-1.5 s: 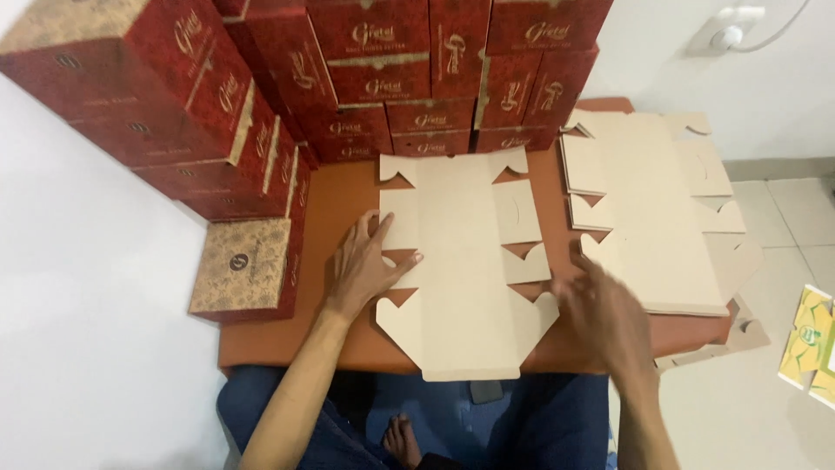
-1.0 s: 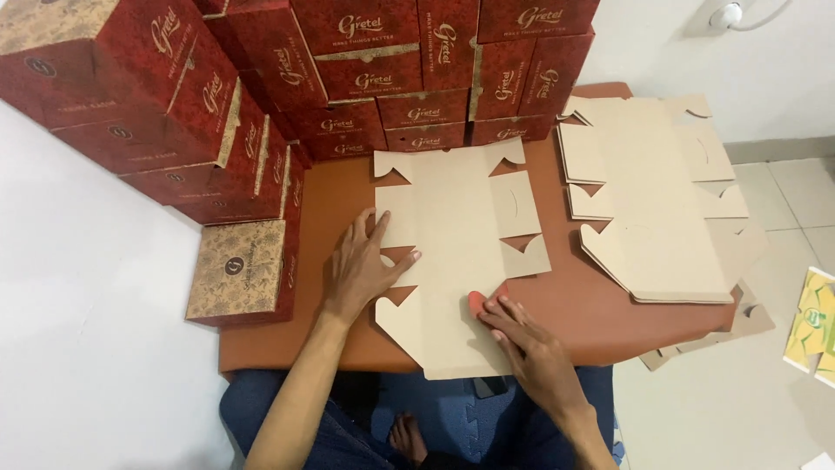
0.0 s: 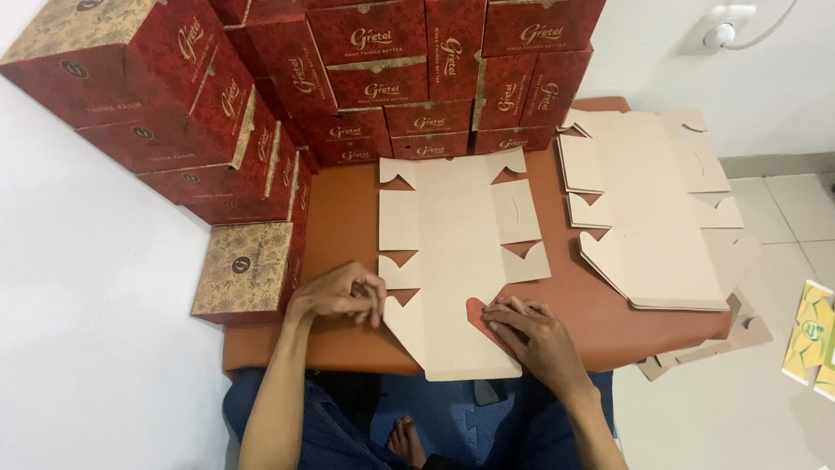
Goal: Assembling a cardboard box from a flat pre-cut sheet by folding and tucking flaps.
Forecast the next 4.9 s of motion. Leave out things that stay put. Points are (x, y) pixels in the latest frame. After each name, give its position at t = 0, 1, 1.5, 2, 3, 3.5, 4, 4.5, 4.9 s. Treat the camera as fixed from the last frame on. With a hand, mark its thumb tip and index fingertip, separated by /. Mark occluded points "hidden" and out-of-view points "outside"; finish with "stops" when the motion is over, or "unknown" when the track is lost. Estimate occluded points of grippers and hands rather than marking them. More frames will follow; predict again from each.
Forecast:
left hand: (372, 312)/(380, 314) (440, 339)/(453, 300) (412, 341)/(412, 331) (449, 372)/(426, 344) (454, 358)/(435, 342) (427, 262)/(407, 270) (407, 264)/(384, 247) (446, 287)/(431, 257) (442, 295)/(443, 275)
right hand: (491, 331)/(488, 317) (500, 336)/(504, 293) (529, 350)/(507, 331) (486, 371)/(503, 335) (505, 341)/(512, 316) (536, 268)/(557, 239) (527, 257)/(544, 245) (496, 283)/(491, 246) (480, 287)/(479, 268)

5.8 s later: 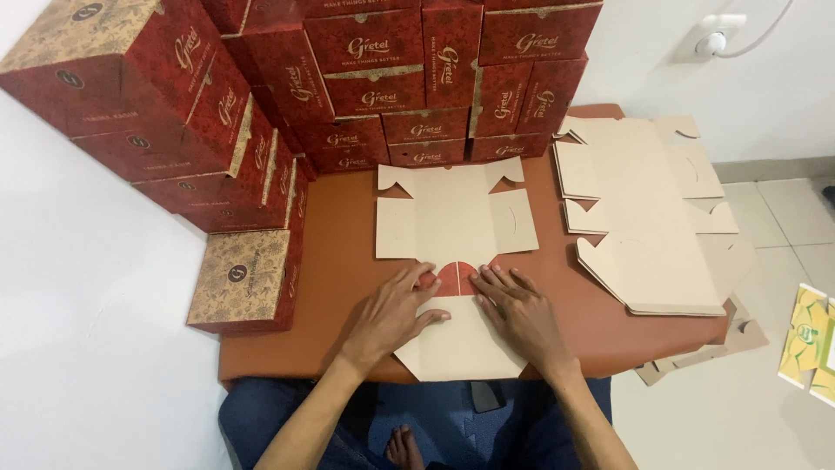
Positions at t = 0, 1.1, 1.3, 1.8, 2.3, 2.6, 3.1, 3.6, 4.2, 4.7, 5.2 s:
pre-cut cardboard box sheet: (458, 266) (459, 268) (461, 269) (458, 274) (462, 277) (468, 268) (462, 237) (461, 245) stops
left hand: (441, 314)/(440, 285) (455, 345)/(431, 280) (448, 351)/(414, 295) (400, 388)/(426, 299) (390, 344)/(421, 339) (412, 325)/(412, 272) (409, 277)/(397, 230) (421, 281)/(414, 244) (424, 288)/(422, 250) (432, 288)/(429, 250) (425, 289)/(439, 264)
right hand: (479, 296)/(475, 279) (496, 377)/(497, 308) (493, 339)/(509, 290) (516, 391)/(505, 304) (540, 366)/(504, 336) (547, 314)/(539, 302) (509, 204)/(529, 195) (481, 231)/(484, 208) (473, 232)/(484, 189) (468, 241)/(474, 205) (459, 262)/(466, 213)

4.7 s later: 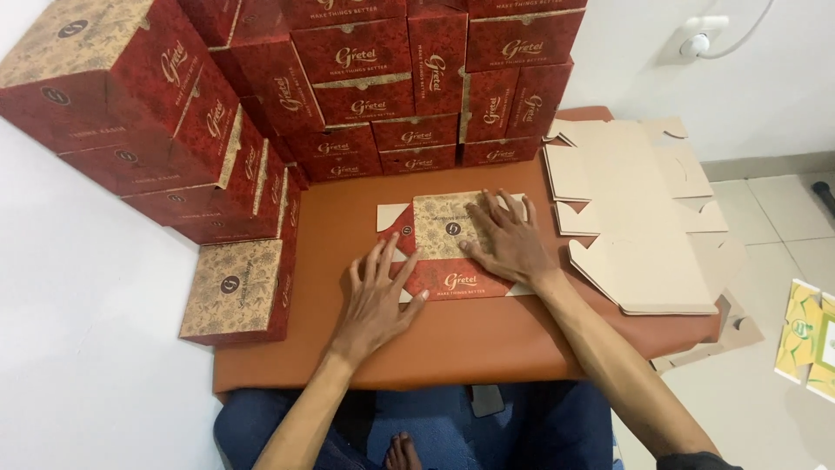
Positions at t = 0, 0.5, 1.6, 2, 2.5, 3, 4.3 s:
pre-cut cardboard box sheet: (455, 249) (450, 249) (454, 250) (441, 255) (446, 256) (447, 266) (441, 257)
left hand: (425, 293)/(421, 254) (418, 294)/(432, 268) (409, 280)/(411, 252) (405, 276)/(378, 235) (412, 279)/(370, 233) (386, 258)/(382, 236) (392, 252)/(372, 243)
right hand: (460, 243)/(465, 207) (452, 265)/(458, 215) (473, 245)/(481, 206) (468, 251)/(468, 206) (489, 228)/(496, 186) (485, 228)/(485, 198) (488, 224)/(493, 197)

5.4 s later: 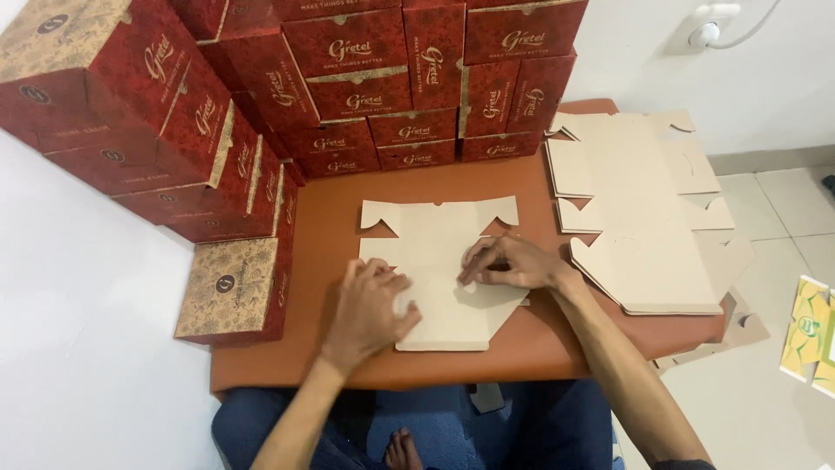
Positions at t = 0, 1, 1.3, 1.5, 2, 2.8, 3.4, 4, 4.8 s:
pre-cut cardboard box sheet: (441, 274) (436, 302) (440, 324) (434, 323) (439, 266) stops
left hand: (416, 302)/(412, 284) (420, 353)/(410, 321) (423, 353)/(408, 320) (415, 340)/(412, 313) (407, 305)/(399, 273) (397, 294)/(399, 255) (401, 281)/(377, 223) (399, 281)/(383, 235) (360, 282)/(357, 302)
right hand: (475, 278)/(466, 285) (451, 291)/(433, 270) (444, 303)/(427, 274) (440, 296)/(422, 269) (459, 257)/(469, 212) (477, 272)/(492, 198) (523, 315)/(548, 268) (460, 342)/(464, 324) (469, 334)/(473, 320)

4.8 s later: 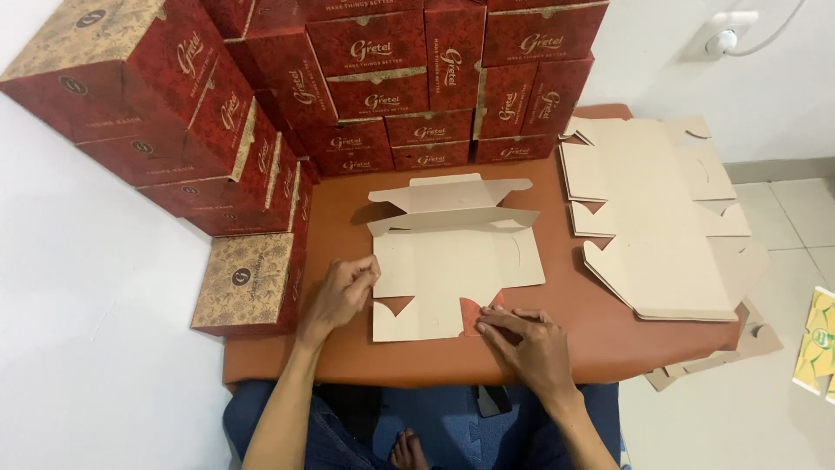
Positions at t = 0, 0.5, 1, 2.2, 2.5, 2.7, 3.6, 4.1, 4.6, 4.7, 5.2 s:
left hand: (375, 274)/(371, 294) (403, 302)/(405, 288) (439, 337)/(445, 323) (435, 323)/(445, 322) (431, 312)/(447, 315) (434, 320)/(455, 309) (409, 276)/(443, 279) (393, 256)/(394, 229) (394, 260)/(408, 247) (410, 271)/(429, 271) (415, 280)/(440, 264)
right hand: (482, 330)/(485, 316) (483, 329)/(488, 315) (481, 330)/(485, 316) (510, 253)/(509, 228) (515, 265)/(512, 224) (510, 258)/(514, 209) (475, 279)/(461, 252) (472, 278)/(459, 253) (471, 277)/(458, 257) (467, 279)/(455, 257) (467, 303)/(464, 243)

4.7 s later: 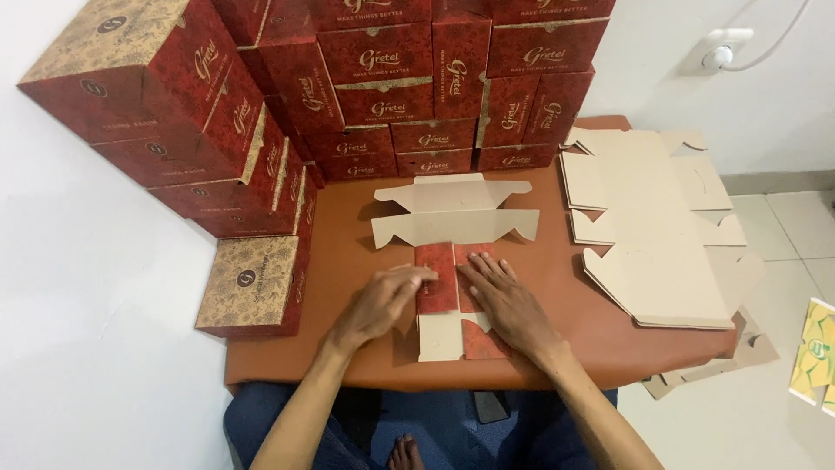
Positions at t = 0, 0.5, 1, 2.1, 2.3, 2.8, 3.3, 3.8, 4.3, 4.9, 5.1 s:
pre-cut cardboard box sheet: (455, 265) (455, 265) (459, 267) (459, 262) (459, 254) (459, 248) (454, 250) (458, 267) (458, 267) (456, 273) (456, 275)
left hand: (415, 278)/(433, 278) (421, 287)/(445, 272) (400, 284)/(398, 290) (414, 332)/(428, 318) (415, 299)/(432, 281) (443, 309)/(453, 274) (450, 319)/(450, 312) (460, 351)/(449, 348) (454, 343)/(448, 342) (402, 266)/(404, 246) (401, 264)/(398, 241)
right hand: (471, 287)/(459, 265) (471, 310)/(468, 251) (525, 293)/(518, 276) (519, 325)/(523, 315) (513, 286)/(516, 284) (466, 308)/(464, 281) (494, 265)/(488, 249) (523, 247)/(512, 229) (492, 267)/(481, 232) (469, 286)/(458, 268) (469, 287)/(458, 269)

